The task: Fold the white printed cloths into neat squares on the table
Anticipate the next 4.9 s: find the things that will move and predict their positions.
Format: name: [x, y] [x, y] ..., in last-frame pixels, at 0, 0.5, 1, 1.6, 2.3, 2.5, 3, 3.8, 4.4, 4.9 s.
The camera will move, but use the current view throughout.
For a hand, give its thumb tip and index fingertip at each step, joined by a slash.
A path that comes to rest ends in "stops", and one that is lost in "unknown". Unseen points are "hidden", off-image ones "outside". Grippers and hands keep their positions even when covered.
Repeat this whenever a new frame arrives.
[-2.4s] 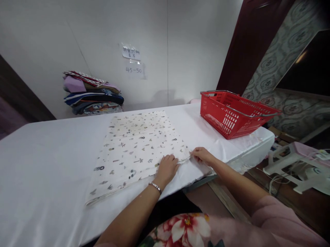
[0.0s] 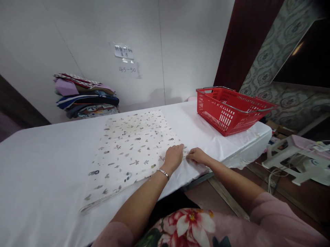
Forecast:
left hand: [182, 152]/[183, 147] [180, 150]/[181, 148] [179, 150]/[180, 149] [178, 150]/[180, 148] [179, 150]/[181, 148] [179, 150]/[181, 148] [180, 150]/[182, 147] [184, 153]/[186, 152] [153, 168]/[161, 163] [161, 172]/[162, 169]
right hand: [186, 157]/[190, 159] [186, 153]/[190, 156] [187, 156]/[188, 155] [184, 158]/[188, 158] [187, 159]/[187, 157] [187, 159]/[187, 157] [187, 155]/[189, 153] [186, 147]/[187, 146] [190, 153]/[187, 147] [191, 154]/[188, 154]

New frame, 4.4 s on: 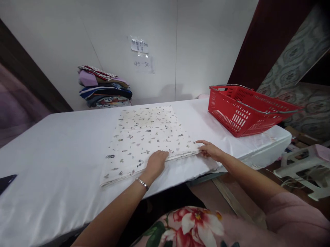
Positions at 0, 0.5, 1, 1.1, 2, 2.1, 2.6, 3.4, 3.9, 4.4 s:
left hand: [161, 159]/[168, 155] [169, 164]/[170, 161] [171, 162]/[170, 164] [173, 165]/[171, 165] [172, 160]/[171, 162] [170, 157]/[170, 158] [167, 158]/[171, 157] [167, 159]/[170, 159] [165, 161]/[170, 158] [168, 164]/[169, 163]
right hand: [198, 149]/[195, 143] [199, 151]/[196, 150] [198, 151]/[195, 150] [198, 150]/[195, 150] [197, 150]/[195, 150] [197, 150]/[195, 150] [197, 151]/[195, 151] [196, 152]/[194, 152] [196, 154]/[192, 153] [194, 156]/[190, 155]

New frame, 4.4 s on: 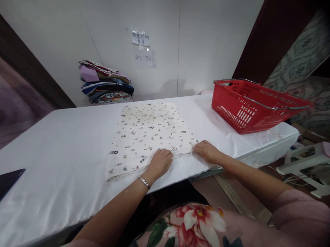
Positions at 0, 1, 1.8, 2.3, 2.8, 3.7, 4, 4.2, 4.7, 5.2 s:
left hand: [171, 160]/[172, 159] [168, 159]/[173, 157] [170, 158]/[172, 157] [150, 148]/[151, 149] [151, 145]/[150, 139] [166, 128]/[164, 123] [162, 124]/[160, 120] [158, 123]/[156, 120] [117, 155]/[118, 148] [103, 189]/[120, 169]
right hand: [197, 152]/[193, 152] [198, 151]/[195, 153] [179, 157]/[176, 158] [180, 158]/[175, 158] [179, 158]/[175, 159] [177, 160]/[174, 161] unknown

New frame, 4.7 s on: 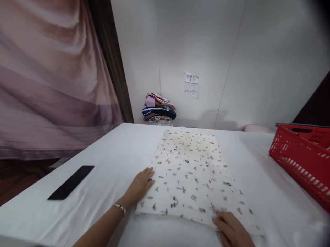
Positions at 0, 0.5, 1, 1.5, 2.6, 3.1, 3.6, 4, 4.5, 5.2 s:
white printed cloth: [190, 167] [191, 170] [189, 170] [190, 170] [189, 179] [190, 179] [192, 185] [190, 168] [189, 164] [189, 164]
left hand: [153, 181]/[155, 172] [134, 221]/[154, 204] [140, 217]/[159, 202] [148, 203]/[156, 205] [131, 229]/[146, 218] [133, 219]/[140, 212] [133, 185]/[135, 186] [163, 139]/[161, 141] stops

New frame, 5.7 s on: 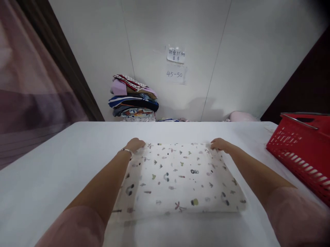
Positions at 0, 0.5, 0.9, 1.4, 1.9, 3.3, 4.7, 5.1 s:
white printed cloth: [177, 176] [176, 159] [182, 178] [181, 208] [186, 216] [182, 193] [172, 195] [176, 200]
right hand: [212, 147]/[210, 144] [233, 130]/[229, 125] [261, 186]/[250, 183] [261, 236]/[247, 229] outside/[223, 228] [210, 174]/[211, 162] [201, 192]/[201, 174] [205, 198]/[201, 183]

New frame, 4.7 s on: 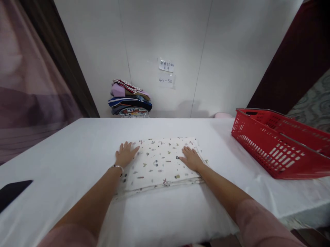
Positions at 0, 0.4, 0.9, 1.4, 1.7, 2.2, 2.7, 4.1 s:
left hand: [139, 149]/[133, 144] [149, 171]/[148, 164] [161, 185]/[162, 180] [159, 183]/[161, 181] [157, 182]/[162, 181] [168, 183]/[169, 180] [166, 181]/[167, 183] [168, 184]/[169, 183]
right hand: [180, 158]/[182, 150] [182, 159]/[181, 154] [189, 180]/[184, 176] [190, 180]/[186, 177] [193, 178]/[189, 179] [189, 180]/[185, 178] [191, 179]/[187, 180] [218, 174]/[212, 171]

